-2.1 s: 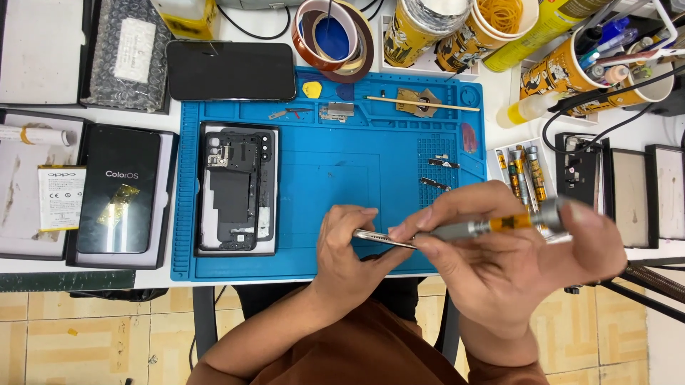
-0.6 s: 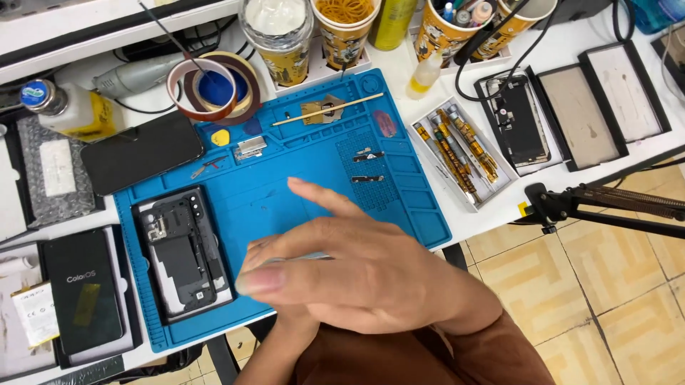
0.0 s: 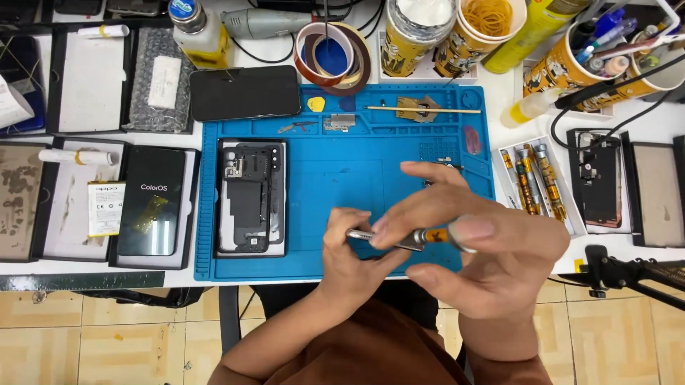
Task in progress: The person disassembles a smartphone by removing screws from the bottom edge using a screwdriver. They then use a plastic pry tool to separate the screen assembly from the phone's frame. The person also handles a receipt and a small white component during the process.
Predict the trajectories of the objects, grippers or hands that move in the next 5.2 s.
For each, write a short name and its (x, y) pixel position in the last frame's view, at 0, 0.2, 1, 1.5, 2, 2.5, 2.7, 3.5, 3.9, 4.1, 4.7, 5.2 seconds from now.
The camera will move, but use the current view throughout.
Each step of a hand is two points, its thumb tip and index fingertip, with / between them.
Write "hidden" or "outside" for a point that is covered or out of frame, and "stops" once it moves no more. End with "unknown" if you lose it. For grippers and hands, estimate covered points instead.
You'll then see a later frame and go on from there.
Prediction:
orange and silver precision screwdriver: (433, 235) (426, 231) (421, 230) (413, 242) (432, 227) (436, 220) (438, 215) (469, 192) (435, 254) (436, 237) (441, 243) (438, 234)
right hand: (400, 277)/(456, 229) (410, 248)/(454, 222) (399, 258)/(457, 217) (397, 278)/(460, 228) (396, 259)/(476, 208) (409, 259)/(482, 209) (408, 233)/(485, 201) (427, 210)/(508, 168) (408, 254)/(456, 258) (409, 266)/(476, 226) (430, 266)/(477, 241) (424, 267)/(475, 234)

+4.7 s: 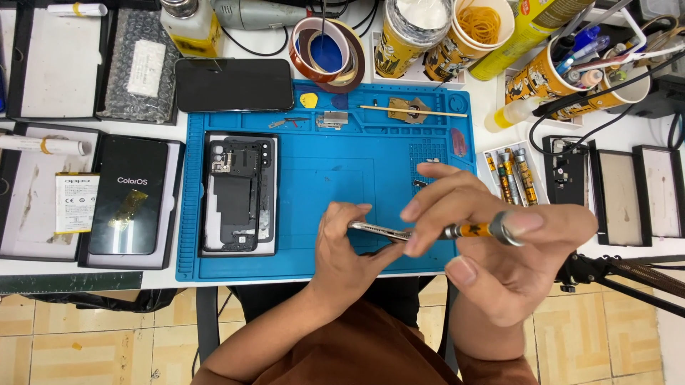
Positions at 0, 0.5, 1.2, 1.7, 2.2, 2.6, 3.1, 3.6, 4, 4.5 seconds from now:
silver-edged smartphone with black screen: (380, 234) (381, 233) (382, 232) (383, 233) (383, 232) (370, 230) (374, 229) (381, 230) (382, 229) (361, 224)
orange and silver precision screwdriver: (466, 230) (461, 222) (466, 218) (472, 209) (528, 183) (432, 247) (454, 261) (492, 158) (494, 240) (401, 259)
left hand: (404, 237)/(363, 210) (404, 238)/(362, 211) (405, 236)/(363, 210) (403, 236)/(362, 209) (407, 238)/(364, 207) (402, 233)/(368, 209) (404, 232)/(369, 209) (417, 233)/(375, 206) (412, 236)/(368, 205) (390, 231)/(364, 211)
right hand: (449, 254)/(510, 226) (441, 255)/(506, 219) (434, 252)/(518, 207) (442, 220)/(511, 184) (499, 207)/(575, 136) (419, 235)/(414, 219) (469, 230)/(463, 227) (481, 158)/(480, 164) (462, 220)/(451, 199) (410, 230)/(408, 234)

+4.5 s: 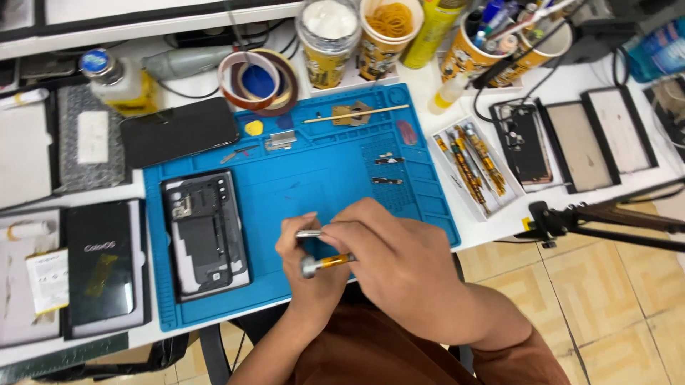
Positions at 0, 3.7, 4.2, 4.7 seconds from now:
silver-edged smartphone with black screen: (311, 235) (352, 245) (338, 246) (329, 243)
left hand: (345, 234)/(308, 222) (363, 249)/(334, 220) (352, 246)/(310, 222) (354, 240)/(303, 224)

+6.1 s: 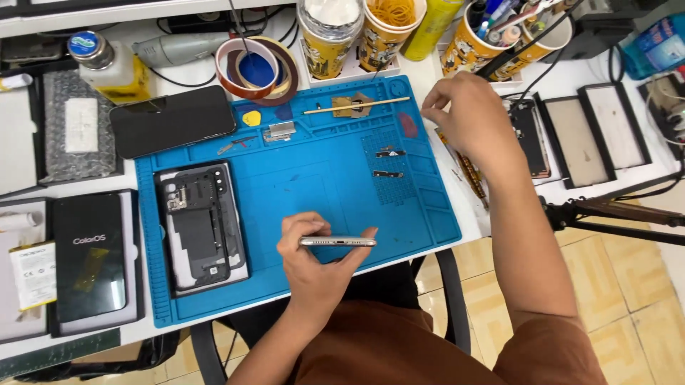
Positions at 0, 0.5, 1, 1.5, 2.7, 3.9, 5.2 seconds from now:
silver-edged smartphone with black screen: (337, 243) (337, 242) (337, 243) (337, 244) (340, 244) (319, 228) (318, 227)
thin metal razor blade: hidden hidden hidden hidden (438, 105) (326, 225) (321, 225)
small pink plastic film: (408, 125) (404, 123) (406, 121) (405, 104) stops
left hand: (377, 237)/(318, 223) (377, 238)/(318, 223) (377, 239)/(319, 224) (377, 240)/(318, 225) (378, 243)/(319, 225) (354, 220)/(303, 209) (351, 219)/(304, 215)
right hand: (423, 111)/(423, 111) (403, 130)/(409, 117) (400, 125)/(416, 119) (405, 109)/(406, 117) (436, 111)/(427, 99) (330, 218)/(327, 218) (329, 215)/(325, 216)

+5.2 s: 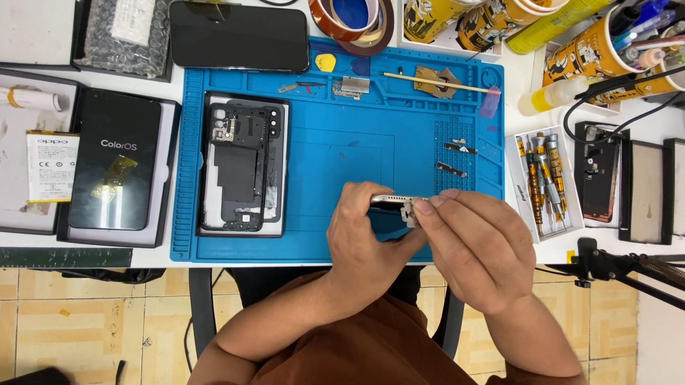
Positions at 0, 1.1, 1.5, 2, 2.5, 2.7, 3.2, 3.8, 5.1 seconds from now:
silver-edged smartphone with black screen: (392, 211) (388, 203) (417, 184) (386, 225) (387, 218) (387, 218) (387, 220) (387, 223) (382, 220)
thin metal razor blade: (411, 214) (413, 207) (432, 163) (396, 198) (397, 192) (396, 193) (396, 193) (399, 197) (388, 189)
small squeeze bottle of yellow liquid: (552, 95) (552, 95) (552, 95) (557, 96) (449, 245) (441, 244) (438, 240) (592, 98) (560, 102)
left hand: (428, 212)/(385, 193) (428, 210)/(384, 185) (450, 211)/(400, 139) (403, 244)/(358, 167) (407, 237)/(358, 162) (407, 237)/(357, 162) (406, 237)/(357, 162) (405, 243)/(360, 166) (391, 232)/(357, 163)
right hand: (422, 204)/(421, 206) (431, 210)/(421, 207) (502, 181)/(543, 138) (549, 96)/(584, 101) (445, 251)/(446, 216) (431, 252)/(438, 217) (427, 244)/(437, 213) (564, 107)/(625, 94) (393, 196)/(396, 196)

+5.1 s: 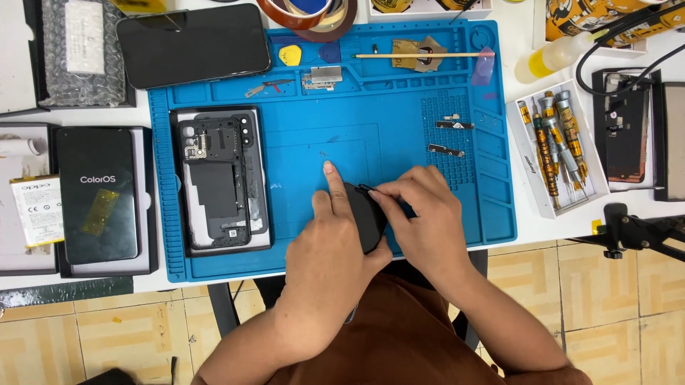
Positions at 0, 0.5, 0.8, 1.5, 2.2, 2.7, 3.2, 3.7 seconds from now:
silver-edged smartphone with black screen: (365, 221) (364, 224) (364, 225) (402, 243) (372, 235) stops
thin metal razor blade: (367, 188) (358, 184) (357, 186) (427, 249) (383, 263) (385, 255) stops
left hand: (378, 232)/(330, 165) (383, 235)/(328, 166) (387, 238)/(326, 169) (438, 242)/(386, 189) (400, 223)/(370, 217) (397, 223)/(367, 218) (400, 223)/(370, 218) (406, 223)/(370, 208)
right hand: (374, 194)/(377, 194) (359, 191)/(360, 181) (363, 188)/(368, 196) (438, 241)/(446, 237) (414, 261)/(394, 249) (400, 248)/(398, 252) (403, 250)/(398, 252) (404, 243)/(399, 250)

